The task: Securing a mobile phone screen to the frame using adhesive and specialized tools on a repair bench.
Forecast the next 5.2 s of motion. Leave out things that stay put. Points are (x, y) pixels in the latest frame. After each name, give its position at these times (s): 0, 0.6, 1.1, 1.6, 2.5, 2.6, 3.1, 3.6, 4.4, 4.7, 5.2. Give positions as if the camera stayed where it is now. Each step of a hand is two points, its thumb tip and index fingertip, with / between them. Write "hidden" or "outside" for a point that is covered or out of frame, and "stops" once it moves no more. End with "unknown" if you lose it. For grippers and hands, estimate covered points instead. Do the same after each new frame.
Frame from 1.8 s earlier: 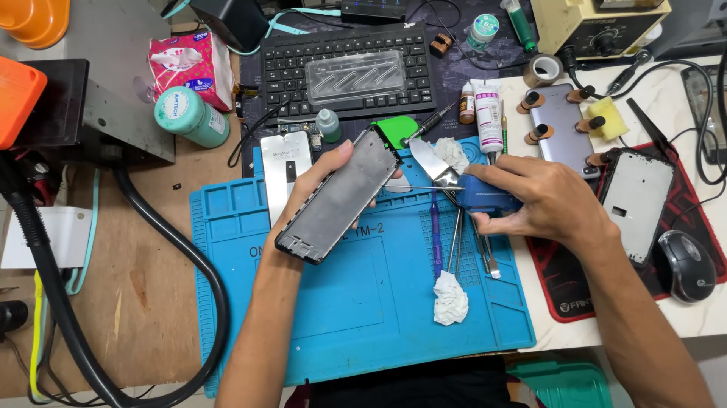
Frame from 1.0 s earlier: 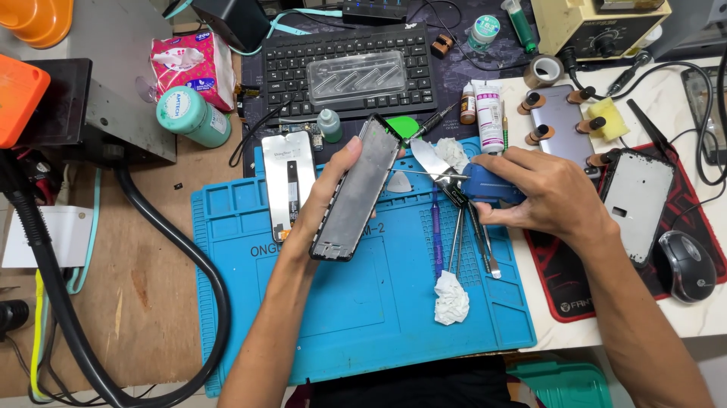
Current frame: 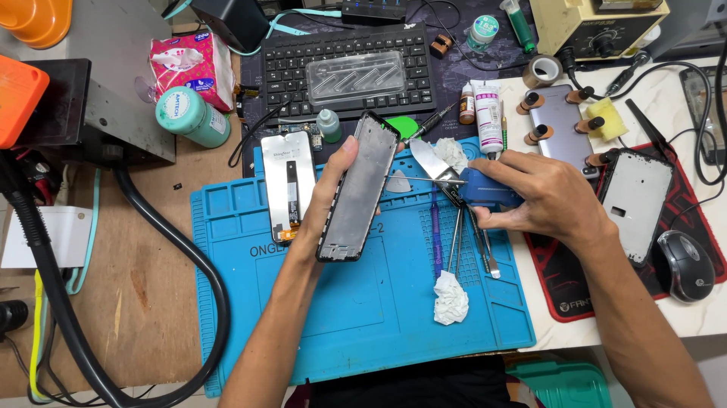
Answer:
black phone frame with gray inner plate: (358, 187) (359, 187) (357, 187) (358, 186) (342, 205) (340, 208) (340, 206) (349, 198) (417, 204) (425, 206) (429, 231)
blue rotary glue remover tool: (490, 188) (491, 188) (492, 189) (491, 190) (480, 208) (478, 211) (479, 211) (477, 211) (469, 219) (471, 211) (474, 222)
left hand: (351, 140)/(397, 146) (348, 139)/(400, 140) (335, 136)/(397, 135) (334, 137)/(392, 131) (369, 155)/(403, 169) (371, 159)/(404, 170) (368, 155)/(403, 168) (362, 141)/(404, 162) (436, 201)/(430, 187) (434, 202)/(419, 150) (414, 171)/(408, 171)
right hand: (475, 207)/(477, 167) (476, 206)/(478, 167) (477, 208)/(478, 166) (477, 207)/(477, 169) (465, 230)/(457, 187) (463, 233)/(453, 189) (465, 235)/(456, 188) (462, 233)/(453, 189) (459, 202)/(422, 190) (466, 193)/(431, 184) (462, 205)/(422, 205)

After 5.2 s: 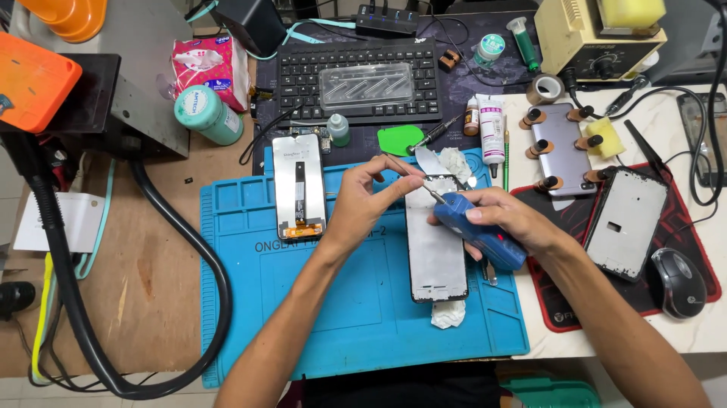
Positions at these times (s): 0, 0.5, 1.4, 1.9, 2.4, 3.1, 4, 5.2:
black phone frame with gray inner plate: (436, 238) (446, 239) (447, 244) (475, 241) (482, 252) (486, 267) (423, 213) (397, 175)
blue rotary glue remover tool: (479, 231) (488, 226) (487, 229) (518, 230) (521, 238) (521, 255) (469, 211) (493, 180)
left hand: (425, 179)/(419, 179) (408, 164)/(405, 166) (387, 157)/(384, 158) (418, 202)/(410, 196) (405, 230)/(390, 228) (387, 261)/(373, 260) (312, 193)/(320, 191) (362, 152)/(423, 165)
right hand: (469, 214)/(430, 212) (468, 243)/(438, 218) (463, 244)/(438, 220) (493, 251)/(471, 210) (502, 270)/(475, 232) (503, 291)/(486, 266) (444, 219)/(426, 201) (466, 191)/(459, 156)

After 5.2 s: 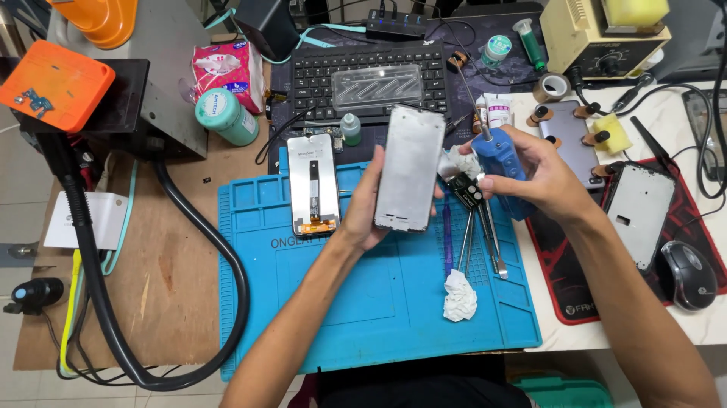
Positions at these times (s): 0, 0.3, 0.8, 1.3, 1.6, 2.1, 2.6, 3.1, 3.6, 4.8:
black phone frame with gray inner plate: (410, 169) (379, 149) (384, 149) (388, 150) (384, 149) (379, 149) (378, 149) (371, 144) (384, 148) (373, 145)
blue rotary glue remover tool: (503, 172) (495, 175) (498, 184) (497, 188) (494, 192) (494, 194) (495, 198) (499, 191) (497, 199) (495, 202)
left hand: (377, 146)/(435, 160) (353, 151)/(398, 143) (359, 156)/(384, 127) (368, 155)/(384, 130) (365, 152)/(382, 126) (359, 153)/(364, 127) (358, 154)/(357, 130) (344, 146)/(388, 142) (363, 149)/(386, 129) (353, 154)/(351, 128)
right hand: (477, 183)/(470, 150) (472, 190)/(475, 153) (475, 201)/(482, 160) (482, 206)/(485, 164) (478, 212)/(482, 172) (479, 215)/(482, 174) (480, 218)/(484, 175) (485, 212)/(485, 171) (481, 219)/(479, 178) (481, 221)/(480, 181)

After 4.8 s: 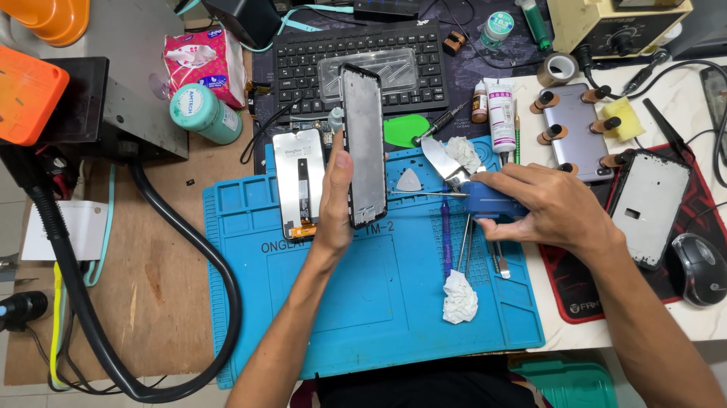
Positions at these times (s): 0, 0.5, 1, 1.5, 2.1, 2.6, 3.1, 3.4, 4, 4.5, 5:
black phone frame with gray inner plate: (363, 146) (367, 148) (364, 146) (359, 145) (355, 145) (369, 149) (435, 202) (443, 227) (460, 244) (473, 245) (480, 244)
blue rotary glue remover tool: (496, 201) (497, 201) (497, 204) (498, 205) (497, 209) (501, 198) (499, 215) (495, 220) (505, 225) (517, 225) (526, 226)
left hand: (340, 159)/(339, 126) (330, 151)/(384, 141) (331, 154)/(380, 142) (326, 154)/(379, 144) (318, 154)/(376, 138) (328, 149)/(389, 137) (432, 221)/(450, 189) (428, 191)/(416, 140) (398, 168)/(397, 169) (399, 171)/(397, 175) (400, 169)/(398, 175)
right hand: (481, 221)/(480, 178) (481, 220)/(479, 179) (481, 221)/(476, 181) (482, 223)/(478, 183) (484, 223)/(474, 186) (485, 225)/(481, 178) (501, 209)/(462, 196) (491, 216)/(455, 203) (487, 222)/(457, 210) (497, 227)/(477, 225) (503, 229)/(479, 219)

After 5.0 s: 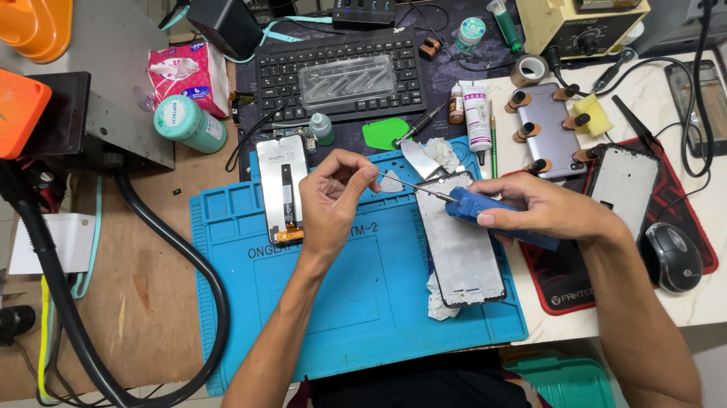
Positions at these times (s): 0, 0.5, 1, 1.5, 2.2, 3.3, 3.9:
black phone frame with gray inner plate: (459, 239) (463, 230) (456, 232) (479, 254) (426, 217) (303, 122) (334, 66)
blue rotary glue remover tool: (501, 219) (512, 213) (500, 216) (524, 235) (483, 211) (478, 174) (488, 172)
left hand: (375, 167)/(374, 174) (372, 163)/(389, 169) (392, 175)/(393, 173) (330, 155)/(334, 157) (390, 175)/(373, 196) (305, 150)/(315, 77) (304, 47)/(360, 21)
right hand: (479, 222)/(458, 215) (491, 212)/(471, 200) (474, 216)/(451, 200) (518, 234)/(492, 216) (486, 206)/(445, 191) (463, 177)/(451, 156) (465, 191)/(470, 148)

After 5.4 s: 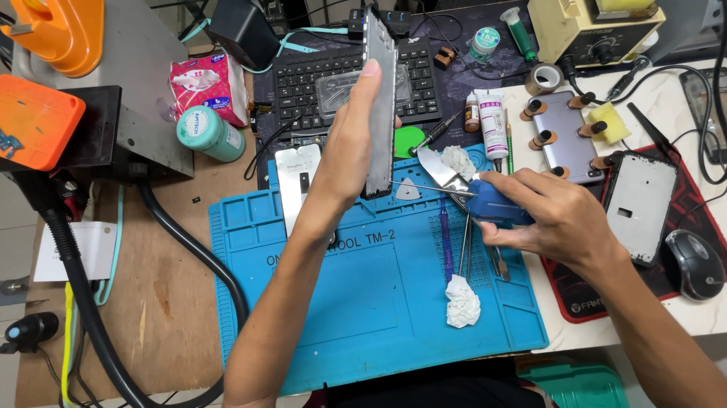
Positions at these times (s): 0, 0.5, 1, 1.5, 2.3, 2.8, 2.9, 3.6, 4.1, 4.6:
black phone frame with gray inner plate: (381, 104) (382, 97) (379, 99) (378, 98) (369, 94) (387, 108) (390, 111) (396, 126) (395, 130) (402, 140)
blue rotary glue remover tool: (501, 203) (509, 217) (508, 226) (502, 228) (524, 221) (523, 213) (523, 214) (523, 206) (524, 204) (530, 204)
left hand: (372, 68)/(400, 124) (361, 64)/(416, 104) (337, 84)/(416, 77) (340, 86)/(412, 74) (334, 71)/(406, 70) (375, 65)/(421, 90) (383, 72)/(420, 65) (400, 81)/(413, 67) (403, 83)/(437, 74) (412, 93)/(448, 87)
right hand: (484, 223)/(485, 179) (488, 236)/(493, 190) (485, 249)/(492, 200) (478, 251)/(485, 201) (497, 245)/(510, 190) (495, 234)/(509, 186) (498, 232)/(507, 187) (498, 224)/(510, 181) (500, 220)/(511, 176) (502, 224)/(515, 176)

